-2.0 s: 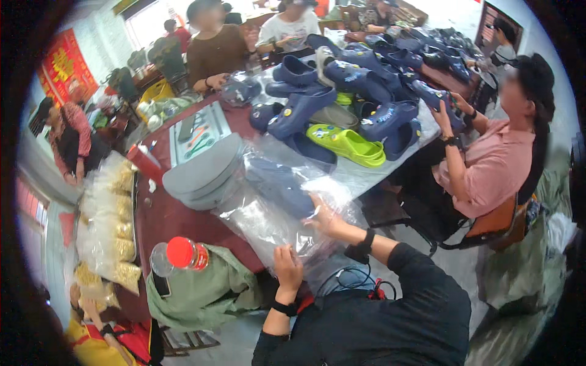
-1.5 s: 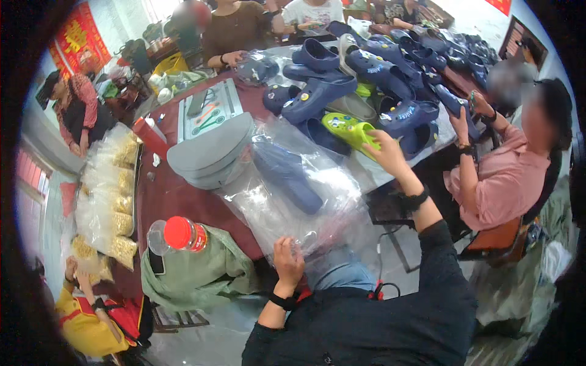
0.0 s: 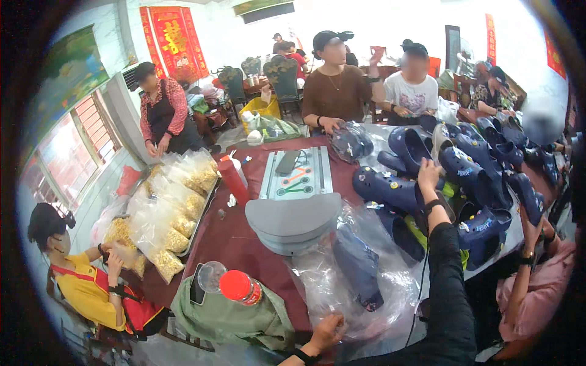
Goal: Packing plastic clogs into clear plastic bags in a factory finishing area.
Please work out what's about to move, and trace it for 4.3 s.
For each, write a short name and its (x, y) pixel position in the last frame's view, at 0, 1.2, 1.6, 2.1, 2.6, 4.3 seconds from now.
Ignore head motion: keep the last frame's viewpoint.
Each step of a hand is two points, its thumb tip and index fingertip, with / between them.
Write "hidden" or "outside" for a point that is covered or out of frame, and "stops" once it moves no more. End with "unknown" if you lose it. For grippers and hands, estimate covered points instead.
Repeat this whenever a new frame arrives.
navy clog with charms: (358, 265) (358, 265) (358, 265) (358, 265) (336, 280) (330, 276)
navy clog with charms: (409, 149) (405, 330) (406, 307) (376, 292) (359, 278) (347, 277)
left hand: (345, 325)/(341, 319) (357, 318)/(355, 306) (373, 314)/(363, 295) (373, 321)/(364, 302) (364, 326)/(360, 305) (348, 323)/(348, 303)
right hand: (420, 160)/(426, 159) (446, 331)/(444, 319) (438, 321)/(441, 310) (406, 325)/(414, 313) (366, 322)/(378, 297) (359, 307)/(372, 284)

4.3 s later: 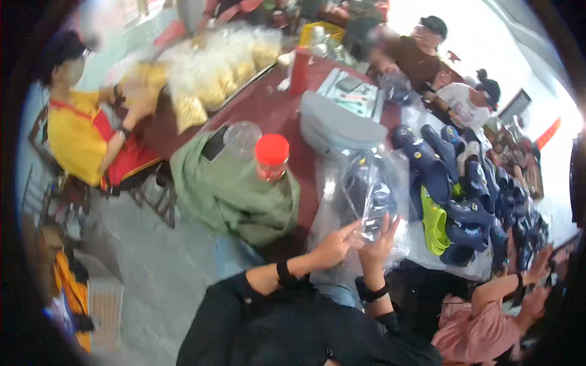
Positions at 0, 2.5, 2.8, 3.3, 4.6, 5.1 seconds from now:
green woven sack: (236, 197) (220, 201) (228, 211) stops
left hand: (353, 239)/(360, 221) (151, 211)/(153, 203) (167, 231)/(161, 232) (169, 209)/(166, 216) (346, 247)/(354, 237) (336, 249)/(342, 233)
right hand: (361, 233)/(387, 215) (277, 246)/(266, 234) (273, 245)/(266, 233) (274, 253)/(277, 241) (357, 251)/(361, 236) (347, 252)/(353, 235)

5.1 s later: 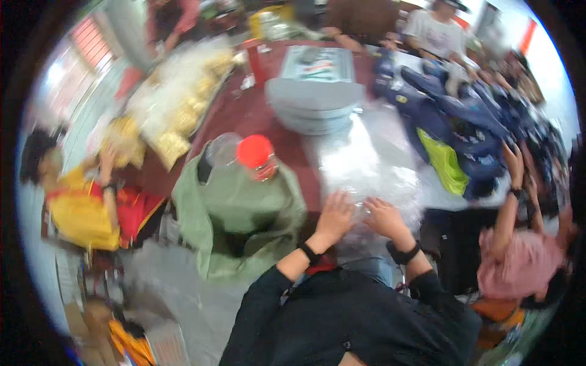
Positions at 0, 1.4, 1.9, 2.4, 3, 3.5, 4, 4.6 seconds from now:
navy clog with charms: (419, 114) (418, 100) (398, 224) (405, 235) (387, 212) (383, 199) (383, 189) (360, 176)
left hand: (355, 221)/(355, 203) (360, 225)/(362, 219) (359, 207)/(360, 203) (365, 196)/(368, 185) (373, 208)/(382, 194) (379, 220)/(390, 207) (362, 213)/(365, 196) (349, 214)/(353, 205)
right hand: (367, 220)/(367, 202) (431, 127)/(432, 127) (424, 225)/(418, 219) (419, 227)/(417, 228) (403, 206)/(400, 208) (401, 195)/(395, 196) (402, 192)/(394, 187) (367, 195)/(373, 185)

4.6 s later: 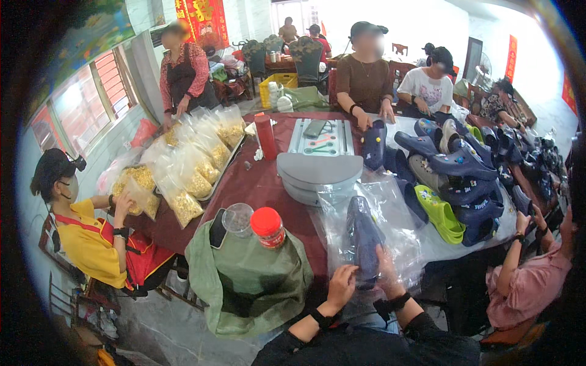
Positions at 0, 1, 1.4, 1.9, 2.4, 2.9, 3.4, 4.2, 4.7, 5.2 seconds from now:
navy clog with charms: (363, 240) (375, 227) (373, 228) (378, 224) (382, 215) (385, 221) stops
navy clog with colorful charms: (462, 166) (462, 166) (462, 166) (462, 166) (462, 166) (462, 166) (462, 166) (456, 165) (447, 180) (411, 293)
left hand: (355, 275)/(358, 266) (354, 280)/(363, 269) (342, 274)/(351, 261) (353, 279)/(361, 266) (352, 279)/(358, 267) (354, 278)/(363, 266) (350, 279)/(359, 267) (352, 280)/(360, 268) (357, 279)/(366, 267) (371, 267)/(375, 253)
right hand: (371, 256)/(377, 247) (377, 256)/(393, 243) (384, 259)/(389, 248) (379, 254)/(392, 242) (385, 251)/(390, 237) (392, 265)/(392, 253) (427, 240)/(425, 235) (462, 170)/(479, 157) (443, 208)/(446, 202) (397, 308)/(396, 290)

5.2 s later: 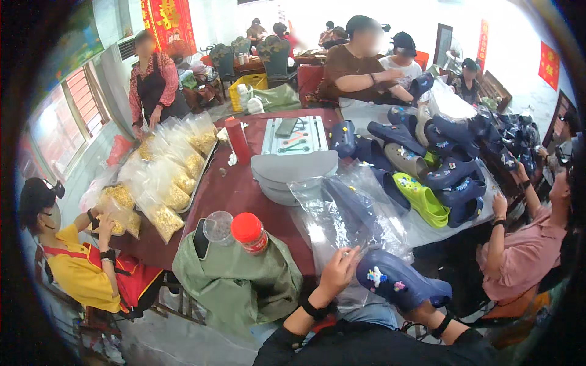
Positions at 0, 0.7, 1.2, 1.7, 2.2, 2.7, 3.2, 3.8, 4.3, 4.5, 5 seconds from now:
navy clog with charms: (353, 210) (353, 210) (353, 210) (353, 210) (369, 219) (361, 218) (360, 222) stops
navy clog with colorful charms: (400, 282) (378, 248) (336, 225) (333, 225) (338, 223) (335, 221) (335, 224) (331, 227) (335, 222) stops
left hand: (356, 261)/(358, 248) (368, 273)/(375, 256) (364, 281)/(374, 267) (363, 280)/(371, 266) (365, 280)/(374, 265) (362, 281)/(373, 266) (360, 280)/(369, 266) (337, 267)/(330, 251) (331, 259)/(332, 247) (330, 260)/(332, 248) (337, 260)/(339, 249)
right hand: (389, 298)/(385, 281) (369, 279)/(372, 277) (346, 271)/(339, 262) (363, 278)/(353, 268) (364, 258)/(364, 238) (362, 257)/(363, 237) (365, 259)/(377, 233) (385, 265)/(395, 251) (381, 251)/(375, 237) (368, 265)/(362, 245) (350, 277)/(353, 246)

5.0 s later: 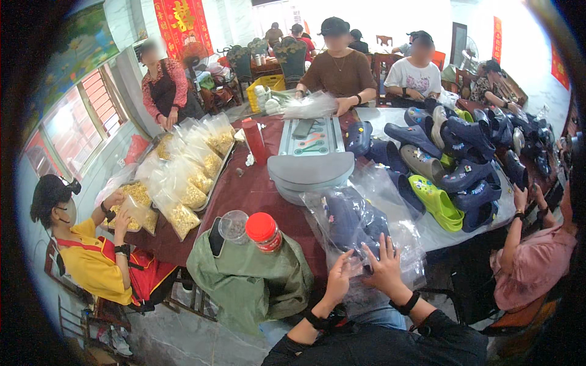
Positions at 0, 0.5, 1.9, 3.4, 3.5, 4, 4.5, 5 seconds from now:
navy clog with charms: (371, 224) (369, 225) (369, 226) (333, 284) (322, 303) (295, 309) (283, 312) (243, 304)
navy clog with colorful charms: (345, 221) (344, 221) (344, 225) (314, 264) (295, 289) (268, 304) (268, 304) (228, 306)
clear plastic bag: (357, 229) (355, 228) (355, 229) (328, 271) (314, 292) (286, 304) (282, 302) (235, 304)
green woven sack: (250, 274) (250, 274) (250, 274) (232, 277) (229, 270) (236, 271) (241, 284) (245, 275)
left hand: (349, 261)/(352, 250) (352, 265)/(355, 253) (354, 271)/(354, 256) (273, 302)/(259, 293) (268, 303)/(254, 296) (235, 319)/(231, 314) (220, 337)/(227, 332) (212, 335)/(214, 331)
right hand: (362, 278)/(365, 247) (366, 267)/(368, 242) (370, 264)/(370, 242) (382, 274)/(376, 260) (369, 280)/(358, 268) (328, 295)/(315, 285) (313, 287)/(302, 279) (241, 308)/(227, 300)

